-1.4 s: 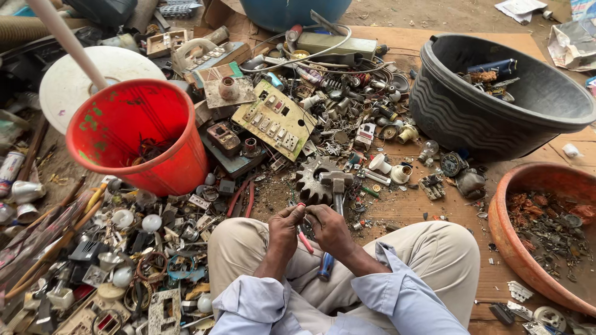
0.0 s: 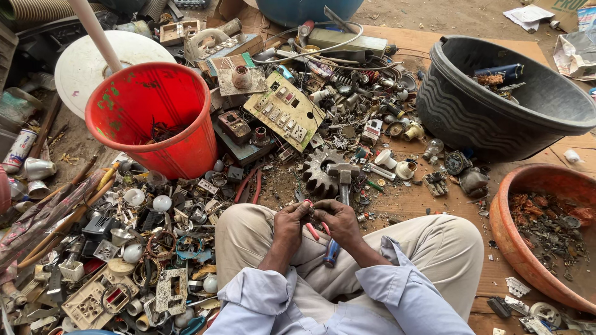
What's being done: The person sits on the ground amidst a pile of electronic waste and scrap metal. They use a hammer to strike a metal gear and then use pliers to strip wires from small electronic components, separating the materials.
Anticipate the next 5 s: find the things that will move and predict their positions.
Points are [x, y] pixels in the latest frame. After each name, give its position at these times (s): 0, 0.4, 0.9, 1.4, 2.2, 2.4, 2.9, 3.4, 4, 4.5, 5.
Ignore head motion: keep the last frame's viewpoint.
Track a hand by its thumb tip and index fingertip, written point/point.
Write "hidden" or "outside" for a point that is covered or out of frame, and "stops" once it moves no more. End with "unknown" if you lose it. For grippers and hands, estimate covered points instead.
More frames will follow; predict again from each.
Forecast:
small green screwdriver: [373, 185] [373, 185] [373, 185] [373, 185] hidden hidden hidden [311, 192] stops
small component with red wire: [308, 204] [306, 200] [308, 199] [307, 202] [283, 175] [284, 173] [290, 171] [296, 172] [297, 176] stops
left hand: [304, 203]/[309, 202] [303, 201]/[307, 199] [305, 202]/[309, 199] [309, 202]/[308, 209] [285, 176]/[285, 174] [285, 176]/[286, 173] [287, 174]/[291, 169] [291, 176]/[297, 173] [294, 178]/[299, 176] stops
right hand: [316, 212]/[313, 207] [318, 206]/[314, 202] [313, 207]/[313, 202] [313, 215]/[309, 205] [375, 180]/[375, 176] [374, 182]/[375, 181] [354, 186]/[352, 180] [311, 195]/[307, 194] [310, 195]/[310, 190] [310, 194]/[311, 188] [313, 193]/[316, 192]

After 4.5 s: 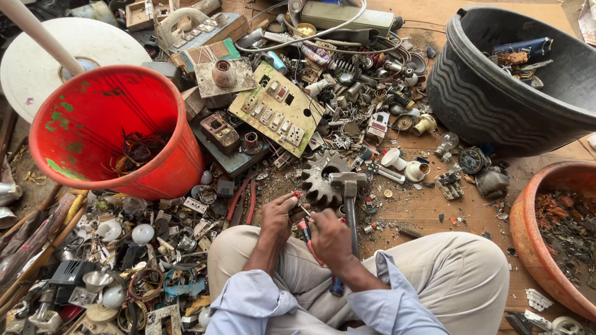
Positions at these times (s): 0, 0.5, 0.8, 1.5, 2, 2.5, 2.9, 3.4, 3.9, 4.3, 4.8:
small green screwdriver: [310, 216] [313, 215] [316, 216] [317, 213] [317, 214] [316, 215] [321, 219] [315, 217] [317, 212] [323, 209] [322, 214]
small component with red wire: [297, 195] [300, 195] [299, 194] [298, 192] [297, 193] [297, 193] [292, 193] [300, 196] [306, 204] [310, 208] [313, 209]
left hand: [294, 197]/[298, 193] [296, 198]/[301, 193] [296, 197]/[300, 192] [295, 197]/[300, 192] [292, 196]/[297, 192] [293, 197]/[297, 193] [290, 196]/[294, 191] [296, 200]/[304, 194] [301, 204]/[305, 199] [306, 205]/[307, 200] [309, 205]/[309, 201]
right hand: [311, 220]/[312, 212] [315, 221]/[318, 219] [315, 219]/[320, 221] [318, 220]/[325, 210] [320, 219]/[323, 209] [319, 220]/[321, 213] [317, 220]/[320, 215] [306, 217]/[312, 211] [310, 216]/[311, 209] [314, 213]/[312, 207] [318, 209]/[320, 208]

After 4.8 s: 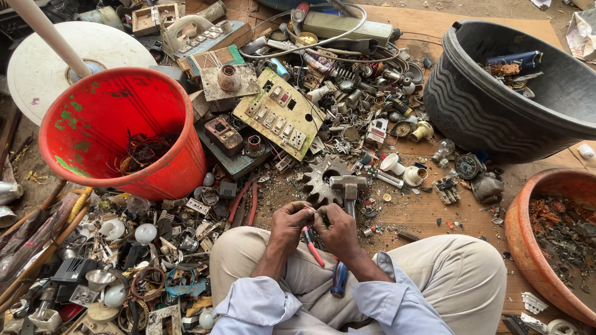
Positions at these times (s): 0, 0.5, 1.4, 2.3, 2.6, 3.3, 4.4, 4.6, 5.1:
small green screwdriver: [322, 215] [321, 209] [318, 210] [320, 208] [327, 209] [328, 206] [333, 216] stops
left hand: [309, 208]/[309, 204] [308, 208]/[309, 205] [312, 212]/[311, 206] [312, 212]/[311, 208] [309, 209]/[310, 205] [303, 207]/[303, 203] [316, 212]/[322, 202] [316, 215]/[322, 205] [309, 215]/[316, 207]
right hand: [318, 211]/[320, 210] [318, 212]/[318, 211] [316, 213]/[317, 211] [319, 210]/[316, 213] [318, 211]/[314, 208] [320, 210]/[318, 205] [341, 223]/[338, 220] [323, 218]/[322, 221] [329, 221]/[328, 225]

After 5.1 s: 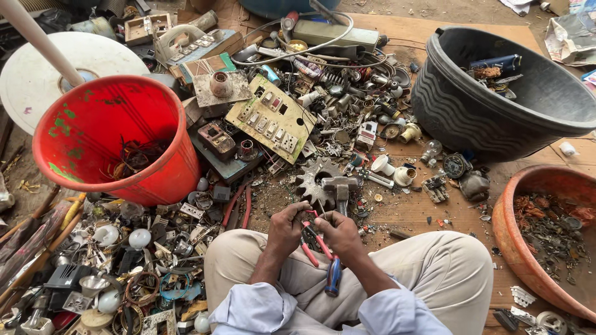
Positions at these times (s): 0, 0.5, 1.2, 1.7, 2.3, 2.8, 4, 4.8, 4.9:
red-handled pliers: [310, 234] [310, 234] [310, 234] [303, 225] [305, 228] [296, 222] [299, 214] [292, 223] [292, 222]
small green screwdriver: [325, 215] [327, 232] [327, 220] hidden hidden hidden hidden hidden hidden
small component with red wire: [312, 213] [303, 211] [298, 203] [285, 193] [272, 190] [270, 182] [270, 188] [273, 193] [276, 194]
left hand: [301, 213]/[308, 205] [297, 204]/[298, 197] [298, 207]/[301, 206] [276, 196]/[277, 192] [270, 199]/[270, 193] [266, 193]/[270, 189] [263, 191]/[269, 190] [263, 193]/[268, 196] [268, 194]/[273, 197]
right hand: [321, 218]/[320, 223] [328, 221]/[325, 230] [321, 222]/[317, 221] [309, 236]/[313, 230] [312, 236]/[317, 239] [311, 248]/[297, 226] [309, 241]/[301, 231] [305, 247]/[304, 240] [306, 246]/[305, 239]

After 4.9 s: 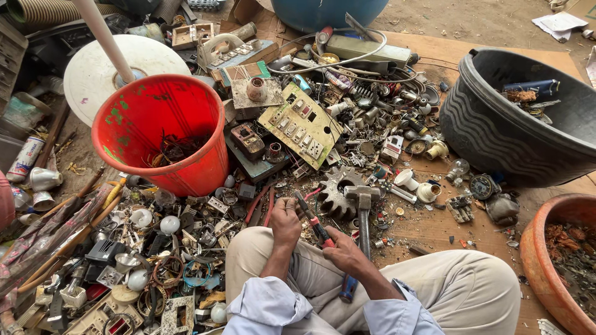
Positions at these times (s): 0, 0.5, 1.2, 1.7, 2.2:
red-handled pliers: [316, 225] [316, 225] [317, 225] [323, 222] [320, 245]
small component with red wire: [300, 199] [301, 200] [304, 199] [314, 194] [306, 205]
left hand: [292, 198]/[297, 202] [294, 199]/[297, 205] [297, 200]/[301, 205] [293, 196]/[303, 203] [300, 199]/[310, 210]
right hand: [326, 252]/[325, 245] [324, 251]/[323, 245] [314, 240]/[322, 236] [327, 239]/[331, 232] [324, 269]/[327, 263]

